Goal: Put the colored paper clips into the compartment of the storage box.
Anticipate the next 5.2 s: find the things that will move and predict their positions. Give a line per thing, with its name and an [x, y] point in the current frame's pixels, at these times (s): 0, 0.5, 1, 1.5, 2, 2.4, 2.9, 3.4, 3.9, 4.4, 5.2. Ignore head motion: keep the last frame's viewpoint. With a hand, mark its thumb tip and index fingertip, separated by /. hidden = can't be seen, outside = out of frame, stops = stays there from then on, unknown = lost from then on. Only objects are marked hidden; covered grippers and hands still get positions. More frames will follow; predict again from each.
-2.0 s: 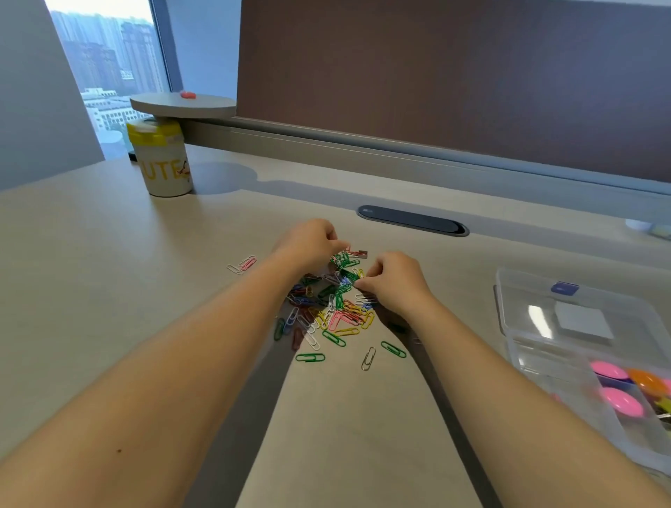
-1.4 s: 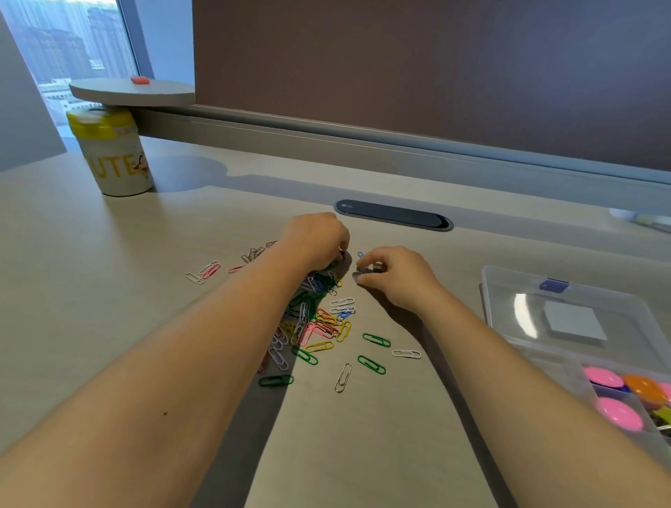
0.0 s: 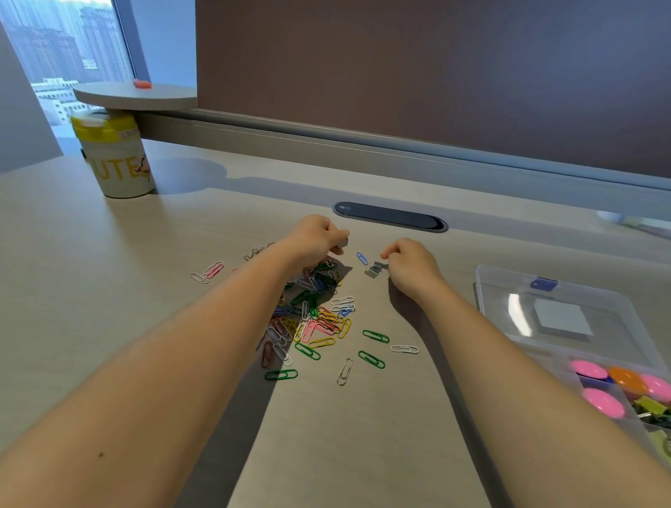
gray staple strips: [373, 270] [376, 269] [379, 267] [382, 266] [467, 289] [373, 295] hidden hidden hidden [337, 256] [550, 308]
left hand: [346, 228]/[343, 244] [344, 236]/[338, 248] [334, 235]/[328, 249] [305, 223]/[303, 242] [351, 256]/[350, 281] [277, 255]/[275, 276] [292, 247]/[291, 254] [277, 245]/[277, 255] [264, 243]/[265, 253] [240, 238]/[242, 245] [405, 279]/[397, 288]
right hand: [400, 255]/[382, 256] [358, 266]/[378, 276] [364, 278]/[370, 275] [377, 256]/[383, 262] [454, 267]/[457, 279] [356, 280]/[354, 289] [337, 272]/[335, 275] [352, 264]/[355, 266] [346, 258]/[342, 255] [331, 258]/[321, 262] [546, 294]/[545, 320]

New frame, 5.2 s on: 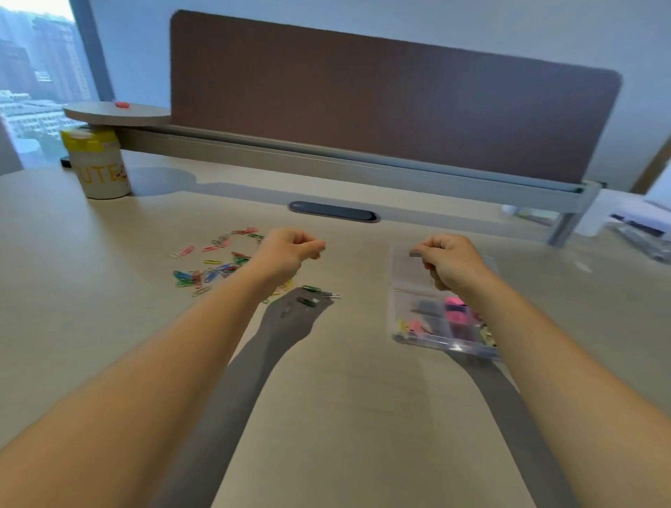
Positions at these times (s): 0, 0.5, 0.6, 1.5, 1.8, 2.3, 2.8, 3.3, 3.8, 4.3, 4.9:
gray staple strips: [416, 253] [481, 306] [476, 314] [467, 313] [466, 321] [465, 336] stops
pink binder clip: hidden hidden hidden hidden hidden hidden hidden hidden [443, 273] [473, 280] [415, 308]
left hand: [323, 239]/[322, 249] [419, 275]/[414, 282] [423, 279]/[419, 283] [428, 275]/[423, 281] [429, 276]/[424, 280] [433, 280]/[429, 282] [470, 315]/[461, 308] [480, 291]/[467, 301] [444, 261]/[451, 259] [480, 279]/[470, 279] [418, 299]/[415, 304]
right hand: [417, 246]/[411, 260] [459, 317]/[467, 324] [456, 323]/[471, 333] [469, 328]/[452, 318] [472, 330]/[462, 335] [469, 325]/[462, 312] [501, 287]/[489, 279] [514, 287]/[504, 284] [518, 286]/[504, 286] [547, 302]/[539, 301] [495, 295]/[487, 298]

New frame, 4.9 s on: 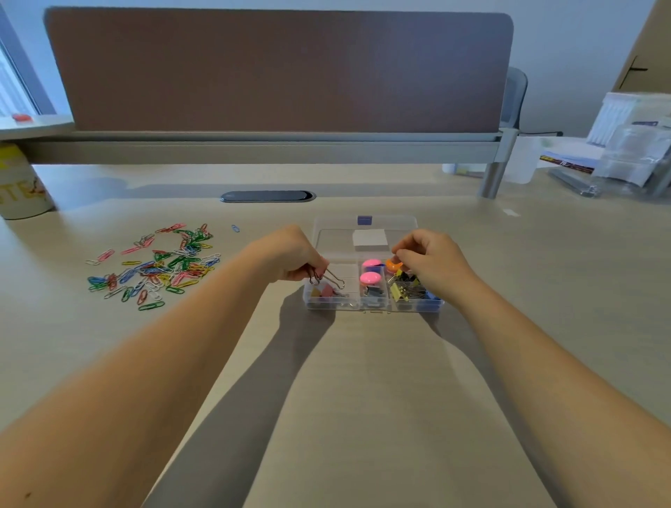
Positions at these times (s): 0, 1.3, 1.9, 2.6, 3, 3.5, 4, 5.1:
pink binder clip: [321, 274] [341, 286] [346, 290] stops
left hand: [327, 266]/[320, 271] [349, 272]/[359, 266] [339, 278]/[331, 274] [324, 284]/[317, 274] [318, 274]/[316, 271] [298, 259]/[302, 262] [143, 274]/[150, 271] [164, 264]/[165, 245]
right hand: [398, 250]/[390, 254] [395, 248]/[390, 252] [383, 253]/[377, 255] [348, 282]/[342, 278] [338, 278]/[337, 279] [330, 263]/[329, 266] [207, 266]/[211, 258] [167, 263]/[179, 250]

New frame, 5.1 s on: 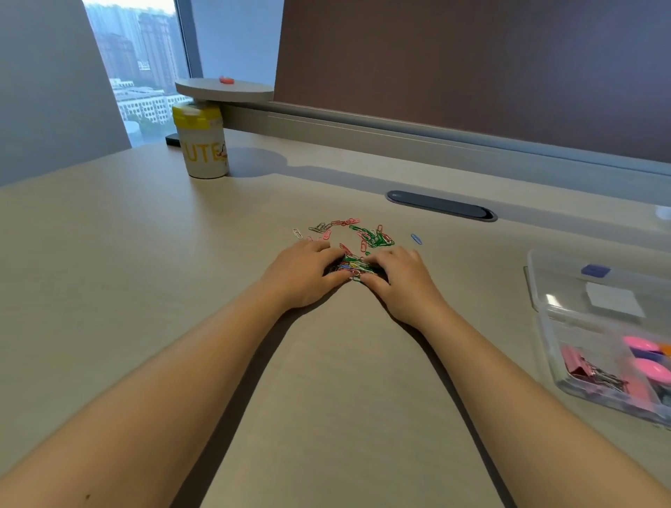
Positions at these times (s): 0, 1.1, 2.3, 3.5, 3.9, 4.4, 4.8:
bunch of mostly green and white paper clips: [369, 267] [408, 255] [568, 317] [566, 347] stops
bunch of blue and mixed-color paper clips: [341, 266] [356, 254] [537, 279] [528, 285] [543, 288] [580, 309] [588, 333]
left hand: [354, 268]/[347, 243] [350, 251]/[344, 255] [532, 279]/[518, 285] [528, 288]/[513, 294] [546, 289]/[525, 294] [575, 308]/[551, 303] [583, 334]/[565, 314]
right hand: [357, 268]/[362, 252] [408, 244]/[403, 255] [577, 308]/[568, 320] [589, 340]/[583, 330] [600, 329]/[578, 315] [641, 317]/[620, 304] [652, 321]/[630, 310]

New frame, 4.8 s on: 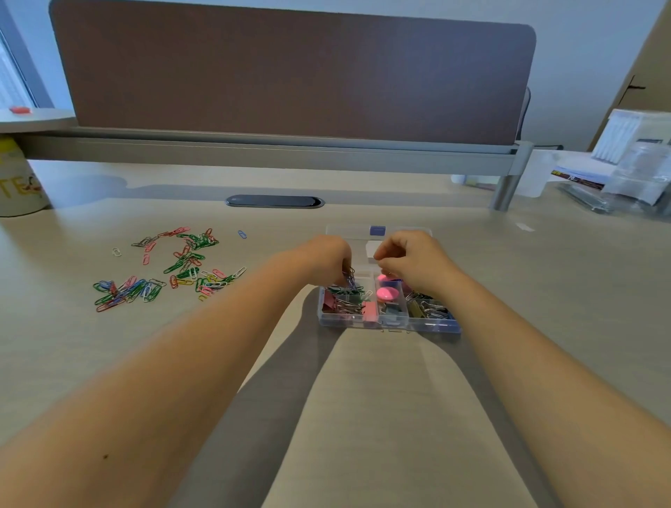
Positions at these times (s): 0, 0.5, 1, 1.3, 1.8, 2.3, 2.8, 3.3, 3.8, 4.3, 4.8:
bunch of mostly green and red paper clips: hidden hidden hidden [214, 283] [195, 258] [195, 247] [190, 252] [207, 260] [327, 252] [360, 256] [343, 254]
bunch of white, red and other colored paper clips: hidden hidden [111, 295] [138, 290] [141, 259] [151, 250] [145, 245] [137, 240] [235, 240] [285, 239] [285, 243]
left hand: [347, 279]/[343, 268] [335, 270]/[341, 266] [215, 263]/[214, 245] [160, 296]/[130, 274] [173, 262]/[136, 224] [175, 250]/[177, 237] [156, 244]/[147, 245] [168, 246]/[166, 258] [251, 231]/[255, 249] [297, 237]/[295, 252] [299, 238]/[296, 253]
right hand: [380, 258]/[371, 254] [372, 259]/[364, 254] [282, 259]/[278, 254] [190, 301]/[228, 264] [174, 270]/[215, 219] [179, 252]/[190, 238] [193, 247]/[203, 245] [201, 253]/[211, 258] [311, 244]/[317, 252] [346, 254]/[349, 258] [330, 273]/[333, 261]

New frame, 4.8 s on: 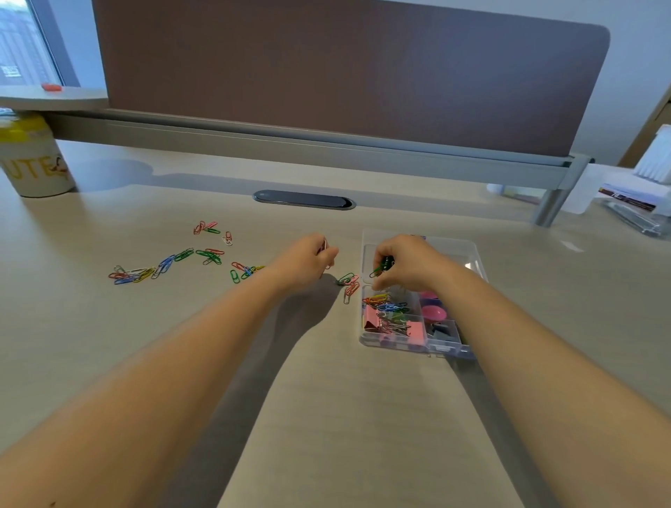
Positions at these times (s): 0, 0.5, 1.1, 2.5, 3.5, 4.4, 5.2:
bunch of mostly green and red paper clips: [384, 265] [378, 269] [387, 296] stops
bunch of white, red and other colored paper clips: [325, 249] [321, 249] [322, 248] [365, 250] [378, 248] [372, 248] [368, 247]
left hand: [336, 244]/[332, 259] [332, 245]/[330, 264] [335, 245]/[332, 264] [375, 255]/[369, 261] [385, 255]/[382, 259] [381, 251]/[374, 254] [377, 250]/[369, 254]
right hand: [368, 284]/[370, 271] [366, 283]/[367, 276] [373, 274]/[368, 275] [407, 287]/[407, 288] [424, 293]/[420, 292] [424, 292]/[417, 292] [425, 292]/[426, 294]

